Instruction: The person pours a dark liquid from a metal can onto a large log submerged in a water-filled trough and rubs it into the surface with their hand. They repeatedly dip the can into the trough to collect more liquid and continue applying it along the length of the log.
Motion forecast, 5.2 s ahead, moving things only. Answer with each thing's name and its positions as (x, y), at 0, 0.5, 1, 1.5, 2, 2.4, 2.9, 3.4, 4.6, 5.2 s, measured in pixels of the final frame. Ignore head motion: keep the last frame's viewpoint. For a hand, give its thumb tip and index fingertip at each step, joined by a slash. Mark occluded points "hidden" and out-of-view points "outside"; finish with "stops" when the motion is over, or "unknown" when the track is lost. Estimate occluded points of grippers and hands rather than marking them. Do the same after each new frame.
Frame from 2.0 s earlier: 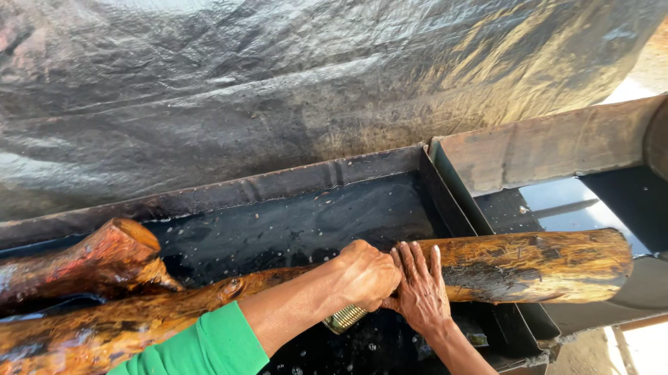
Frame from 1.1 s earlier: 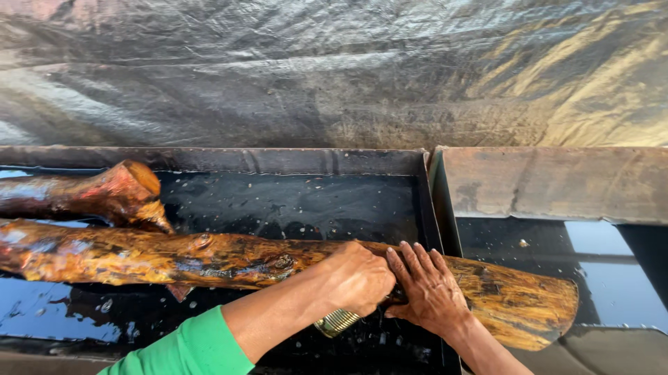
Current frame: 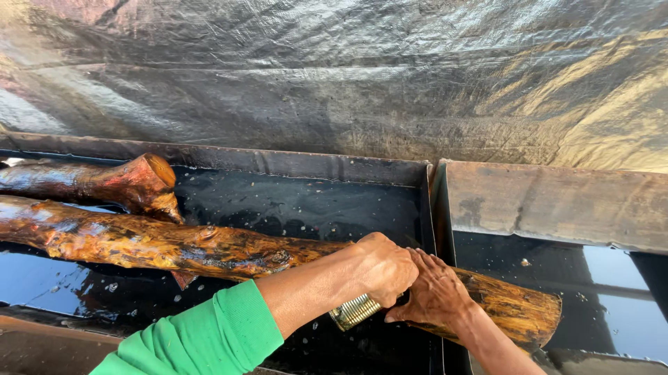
ribbed gold metal can: (360, 304) (370, 311) (365, 306) (367, 314) (297, 333) (266, 312) (265, 304) (269, 300) (286, 307) (301, 306)
left hand: (380, 297)/(385, 291) (390, 311)/(395, 295) (386, 300)/(385, 291) (387, 317)/(390, 299) (300, 326)/(295, 324) (281, 327)/(282, 320) (274, 334)/(288, 314) (276, 333)/(294, 314) (269, 319)/(271, 318) (286, 309)/(286, 312)
right hand: (386, 323)/(400, 255) (386, 326)/(392, 262) (385, 324)/(395, 260) (389, 317)/(392, 257) (382, 320)/(388, 248) (380, 317)/(388, 248) (376, 309)/(386, 247) (376, 310)/(389, 250) (384, 292)/(386, 251) (379, 282)/(388, 247)

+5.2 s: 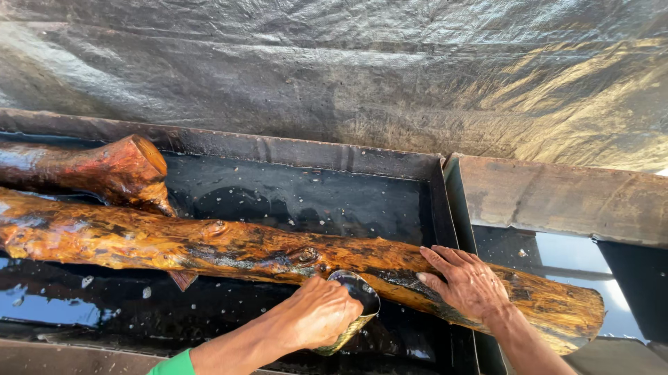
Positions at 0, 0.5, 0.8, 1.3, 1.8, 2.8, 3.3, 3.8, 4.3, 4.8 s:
ribbed gold metal can: (347, 310) (393, 321) (416, 330) (428, 344) (471, 344) (450, 335) outside outside outside (614, 360)
left hand: (330, 315)/(331, 318) (386, 318)/(385, 317) (416, 327)/(409, 323) (431, 344)/(425, 339) (479, 356)/(467, 344) (453, 333)/(447, 326) outside outside outside outside
right hand: (421, 282)/(424, 244) (420, 322)/(416, 247) (419, 311)/(396, 246) (404, 273)/(391, 236) (452, 275)/(426, 246) (425, 268)/(400, 248) (501, 245)/(469, 261) (494, 276)/(454, 272) (481, 274)/(455, 271) (488, 267)/(458, 277)

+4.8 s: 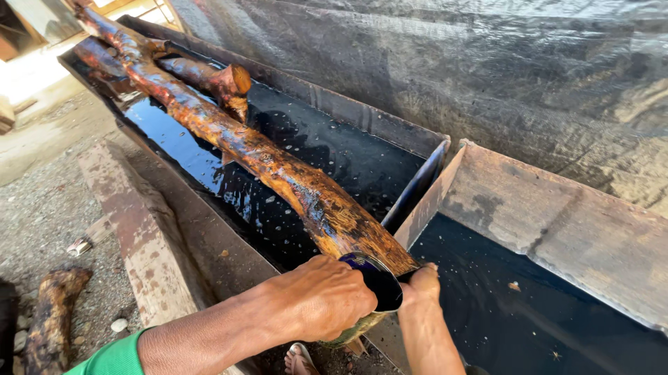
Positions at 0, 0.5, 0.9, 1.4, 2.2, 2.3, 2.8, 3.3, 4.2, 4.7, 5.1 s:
ribbed gold metal can: (358, 300) (343, 301) (329, 309) (339, 301) (343, 300) (342, 297) (352, 287) (285, 251) (301, 234) (299, 222) (282, 219)
left hand: (345, 307)/(344, 311) (322, 315)/(325, 311) (333, 304)/(331, 306) (328, 305)/(326, 310) (343, 287)/(338, 292) (355, 286)/(350, 286) (359, 277)/(357, 278) (283, 263)/(274, 256) (296, 228)/(301, 216) (303, 207)/(302, 205) (286, 213)/(279, 211)
right hand: (427, 256)/(396, 251) (468, 272)/(415, 279) (416, 263)/(384, 249) (429, 258)/(396, 246) (410, 244)/(401, 241) (409, 238)/(397, 237) (407, 240)/(394, 237) (421, 249)/(416, 242) (435, 263)/(447, 242) (410, 291)/(448, 251) (431, 286)/(454, 254)

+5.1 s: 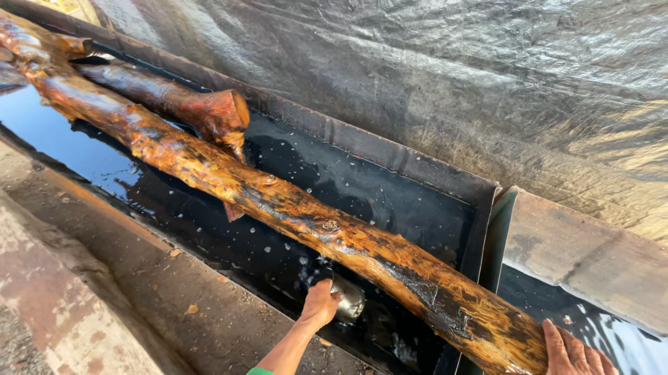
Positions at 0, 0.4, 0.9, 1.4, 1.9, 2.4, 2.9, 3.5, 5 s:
ribbed gold metal can: (343, 297) (323, 287) (370, 321) (378, 312) (381, 317) (408, 326) (378, 315) (395, 318) (364, 291)
left hand: (348, 289)/(335, 286) (331, 299)/(324, 293) (370, 333)/(373, 324) (383, 308)/(387, 304) (393, 315)/(397, 309) (423, 320)/(426, 317) (392, 304)/(393, 302) (413, 309)/(414, 306) (381, 279)/(377, 277)
right hand: (533, 356)/(550, 319) (451, 342)/(494, 289) (415, 317)/(456, 265) (418, 324)/(447, 259) (427, 266)/(446, 252) (417, 248)/(431, 264) (414, 249)/(423, 254) (419, 254)/(415, 248) (409, 248)/(421, 255)

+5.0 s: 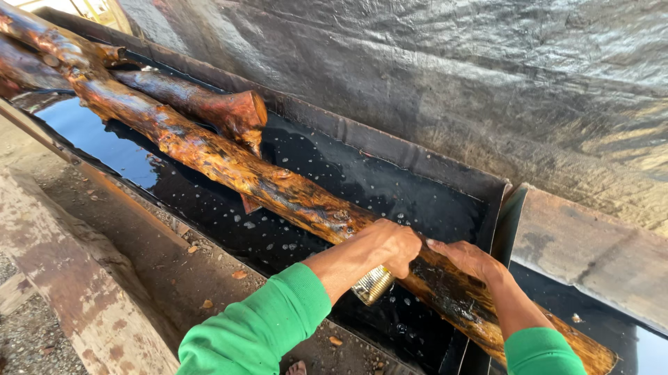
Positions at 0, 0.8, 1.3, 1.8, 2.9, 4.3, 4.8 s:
ribbed gold metal can: (376, 278) (360, 292) (359, 294) (337, 273) (320, 251) (288, 228) (275, 220)
left hand: (392, 268)/(388, 265) (381, 282)/(378, 277) (363, 293)/(365, 287) (337, 287)/(332, 289) (328, 274)/(327, 272) (281, 235)/(277, 232) (277, 221)/(276, 218)
right hand: (420, 239)/(432, 248) (418, 239)/(437, 257) (417, 242)/(438, 245) (377, 235)/(405, 219) (384, 237)/(412, 225) (307, 204)/(330, 193) (312, 207)/(327, 190)

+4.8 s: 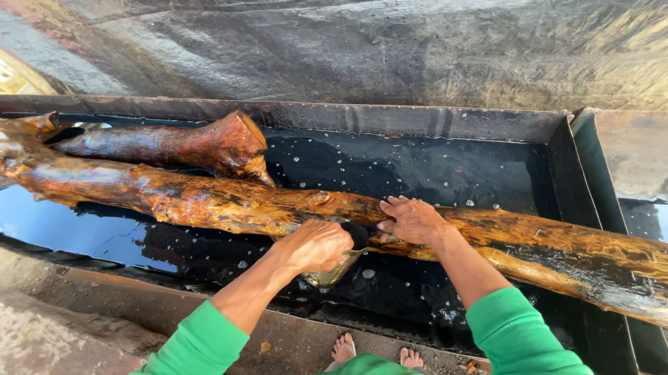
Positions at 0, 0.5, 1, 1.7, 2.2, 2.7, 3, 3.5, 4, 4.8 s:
ribbed gold metal can: (334, 257) (367, 259) (336, 254) (345, 252) (362, 256) (368, 245) (357, 254) (342, 283) stops
left hand: (337, 257)/(334, 254) (368, 259)/(364, 255) (338, 250)/(334, 248) (352, 245)/(347, 240) (366, 247)/(365, 246) (368, 249)/(367, 249) (353, 268)/(346, 266) (341, 299)/(338, 293) stops
right hand: (369, 224)/(372, 196) (390, 208)/(390, 200) (395, 208)/(392, 202) (398, 209)/(391, 204) (403, 207)/(402, 201) (426, 270)/(425, 276) (426, 263)/(426, 264) (432, 259)/(432, 263) stops

